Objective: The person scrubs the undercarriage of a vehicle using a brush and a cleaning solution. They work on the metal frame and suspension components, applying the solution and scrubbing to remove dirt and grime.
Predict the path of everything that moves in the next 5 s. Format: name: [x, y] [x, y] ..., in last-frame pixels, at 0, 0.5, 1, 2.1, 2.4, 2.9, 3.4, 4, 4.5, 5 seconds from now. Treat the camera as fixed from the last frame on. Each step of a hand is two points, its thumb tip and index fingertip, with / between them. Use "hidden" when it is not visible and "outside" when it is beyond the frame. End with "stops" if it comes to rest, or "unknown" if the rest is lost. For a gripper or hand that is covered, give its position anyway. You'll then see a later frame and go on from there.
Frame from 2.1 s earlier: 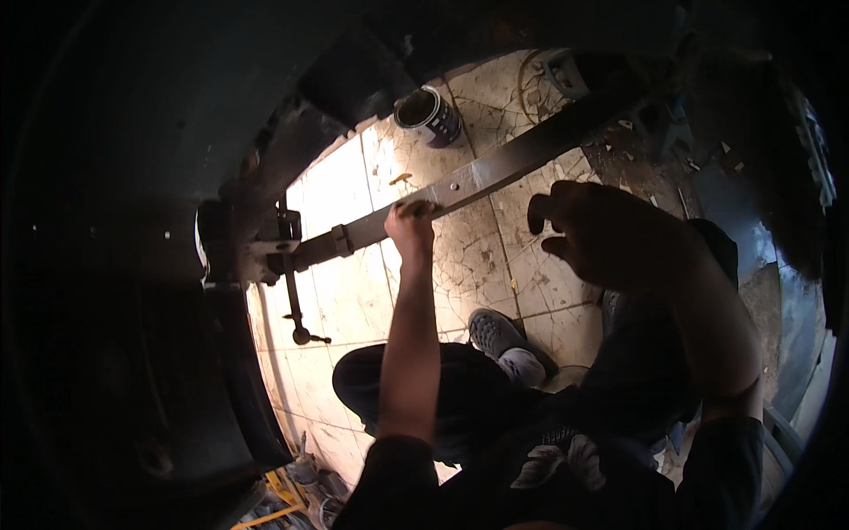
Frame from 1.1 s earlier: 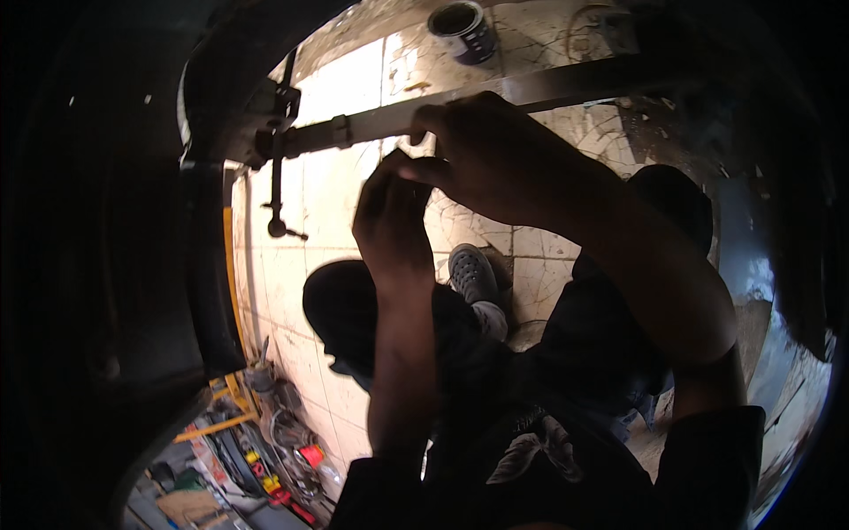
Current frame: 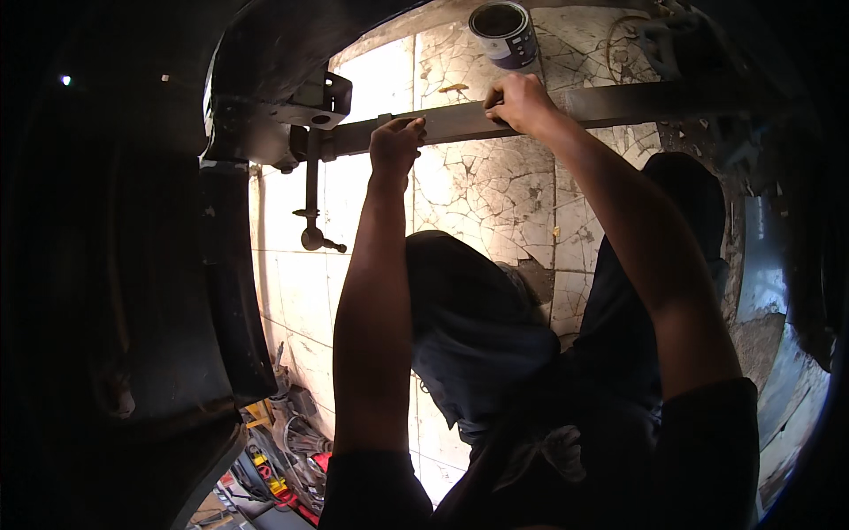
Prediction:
brown sandpaper piece: [497, 107] [494, 108] [490, 106] [540, 130] [588, 133] [595, 181] [610, 145] [597, 143] [588, 141] [590, 138]
left hand: [423, 122]/[420, 123] [421, 117]/[416, 120] [432, 117]/[429, 121] [467, 121]/[462, 123] [567, 139]/[567, 120] [584, 183]/[582, 176] [593, 148]/[602, 150] [584, 144]/[587, 146] [576, 146]/[581, 147] [574, 144]/[579, 142]
right hand: [485, 111]/[487, 101] [482, 117]/[485, 106] [476, 113]/[483, 106] [524, 142]/[531, 130] [584, 128]/[580, 125] [596, 171]/[590, 157] [625, 127]/[620, 109] [594, 153]/[607, 141] [592, 160]/[602, 142] [594, 153]/[601, 145]

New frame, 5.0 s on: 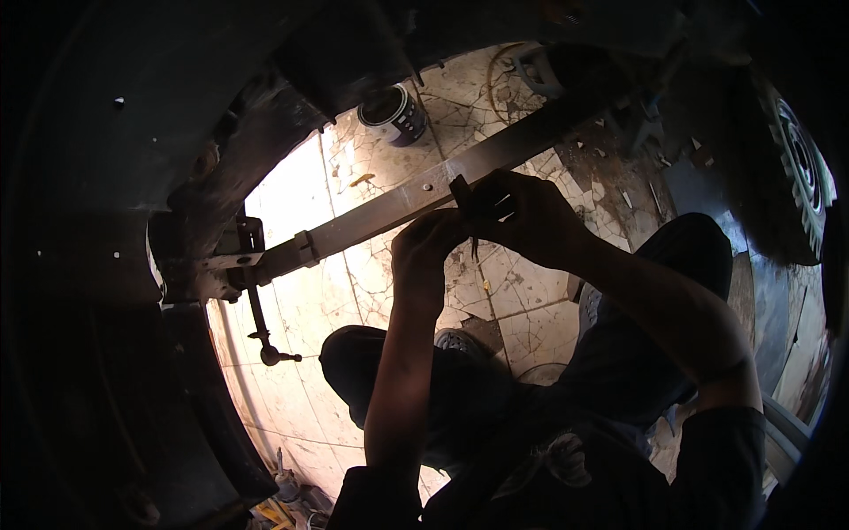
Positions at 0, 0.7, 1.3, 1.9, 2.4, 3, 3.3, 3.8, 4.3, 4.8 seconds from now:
brown sandpaper piece: [467, 205] [453, 233] [400, 194] [396, 194] [409, 191] [413, 190] [418, 189] [415, 194] [402, 201] [398, 198]
left hand: [454, 217]/[462, 211] [436, 238]/[436, 236] [364, 227]/[355, 224] [427, 200]/[407, 192] [415, 198]/[409, 195] [412, 208]/[406, 199] [409, 202]/[404, 197] [409, 211]/[403, 203] [387, 215]/[386, 216] [407, 206]/[396, 196]
right hand: [470, 221]/[478, 208] [453, 248]/[451, 225] [407, 192]/[412, 173] [458, 271]/[445, 236] [496, 255]/[465, 197] [485, 256]/[451, 202] [488, 263]/[463, 213] [483, 259]/[459, 211] [483, 256]/[461, 204] [488, 260]/[468, 200]

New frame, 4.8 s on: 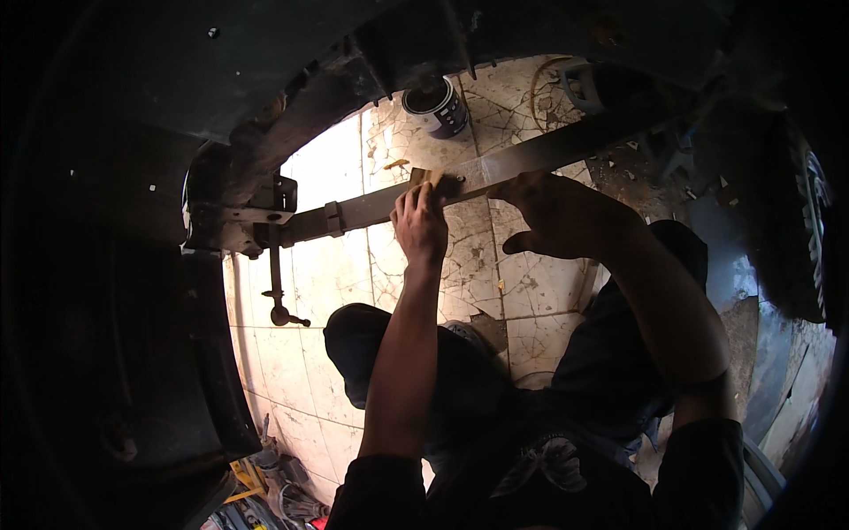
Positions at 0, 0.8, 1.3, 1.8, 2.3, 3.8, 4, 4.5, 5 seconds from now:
brown sandpaper piece: [431, 184] [383, 194] [375, 198] [356, 205] [428, 190] [450, 183] [435, 169] [437, 174] [440, 190]
left hand: [439, 193]/[430, 182] [433, 209]/[390, 185] [436, 215]/[383, 187] [403, 209]/[358, 193] [457, 208]/[434, 175] [484, 226]/[453, 176] [483, 214]/[442, 158] [484, 214]/[443, 162] [483, 234]/[447, 182]
right hand: [510, 252]/[500, 194] [542, 261]/[533, 202] [554, 256]/[546, 198] [570, 256]/[559, 200] [558, 266]/[539, 200] [558, 283]/[546, 218] [565, 256]/[553, 192] [551, 270]/[544, 204] [564, 285]/[544, 212]

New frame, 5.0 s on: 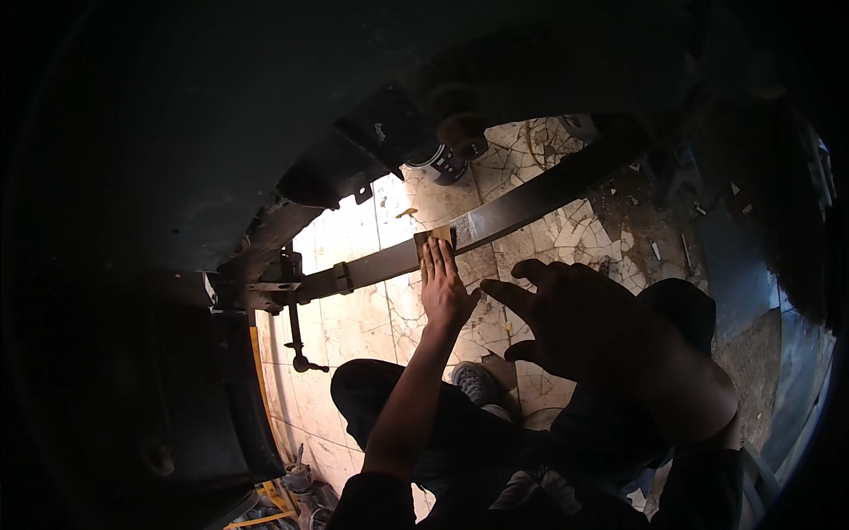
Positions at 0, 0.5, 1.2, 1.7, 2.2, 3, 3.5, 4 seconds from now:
brown sandpaper piece: [435, 244] [439, 238] [439, 219] [439, 240] stops
left hand: [481, 282]/[440, 236] [458, 271]/[443, 230] [458, 240]/[444, 198] [457, 273]/[442, 231] [474, 272]/[445, 232] [466, 267]/[445, 229] [468, 267]/[442, 230] [472, 261]/[443, 230]
right hand: [517, 354]/[498, 283] [510, 362]/[491, 293] [528, 347]/[519, 283] [516, 337]/[507, 273] [520, 343]/[510, 278] [522, 336]/[510, 270] [519, 352]/[507, 288] [512, 357]/[497, 295]

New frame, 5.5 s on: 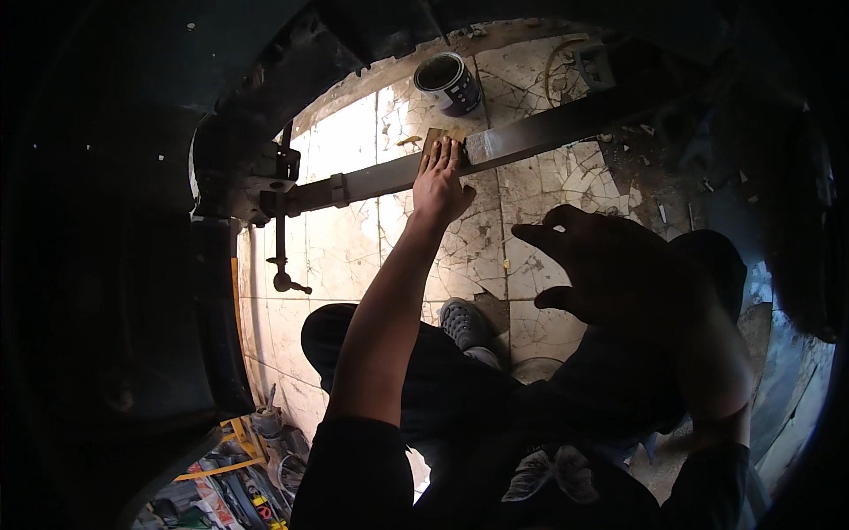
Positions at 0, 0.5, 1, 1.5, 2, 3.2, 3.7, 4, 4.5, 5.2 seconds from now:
brown sandpaper piece: [443, 147] [439, 150] [442, 154] [444, 160] [446, 159] [445, 165] [442, 159] [470, 159] [486, 156] [506, 148]
left hand: [468, 187]/[450, 142] [455, 183]/[449, 141] [455, 197]/[451, 149] [462, 198]/[455, 154] [466, 200]/[454, 154] [427, 211]/[424, 165] [421, 206]/[403, 170] [446, 179]/[431, 145] [480, 160]/[478, 141] [515, 162]/[505, 135]
right hand: [550, 295]/[530, 226] [510, 304]/[489, 237] [539, 290]/[521, 220] [533, 290]/[516, 217] [526, 298]/[508, 231] [485, 213]/[470, 163] [457, 192]/[438, 142] [486, 205]/[466, 165] [508, 205]/[487, 165] [550, 186]/[527, 149]

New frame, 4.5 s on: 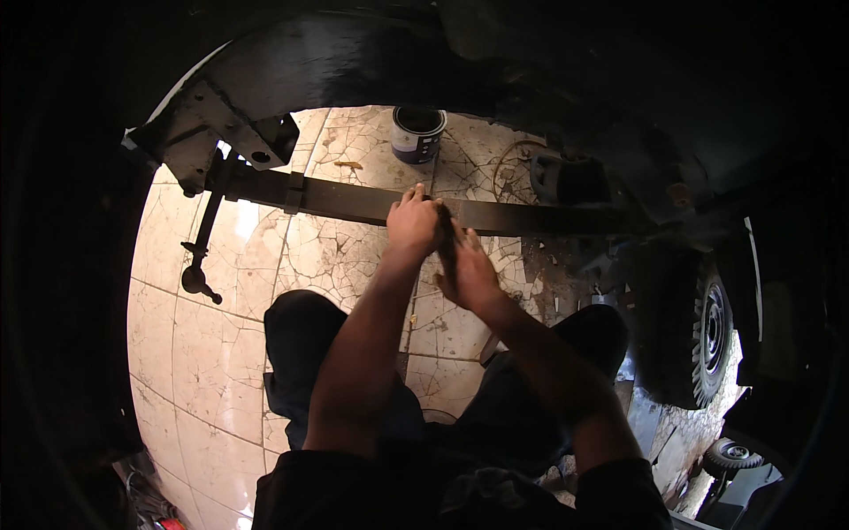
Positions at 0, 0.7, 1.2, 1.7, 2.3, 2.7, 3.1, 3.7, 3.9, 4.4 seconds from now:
brown sandpaper piece: [442, 219] [461, 218] [456, 218] [475, 232] [466, 224] [449, 208] [447, 198] [443, 205] [443, 204] [451, 209]
left hand: [434, 220]/[436, 201] [464, 234]/[465, 207] [466, 224]/[462, 222] [460, 220]/[455, 219] [451, 215]/[455, 220] [421, 192]/[425, 196] [397, 199]/[400, 198] [416, 209]/[413, 208] [407, 210]/[400, 207] [406, 216]/[407, 202]
right hand: [445, 269]/[441, 228] [488, 264]/[483, 227] [486, 257]/[492, 216] [488, 238]/[503, 222] [462, 248]/[471, 212] [438, 240]/[448, 208] [418, 249]/[447, 196] [429, 272]/[445, 207] [429, 265]/[443, 202] [437, 275]/[449, 212]

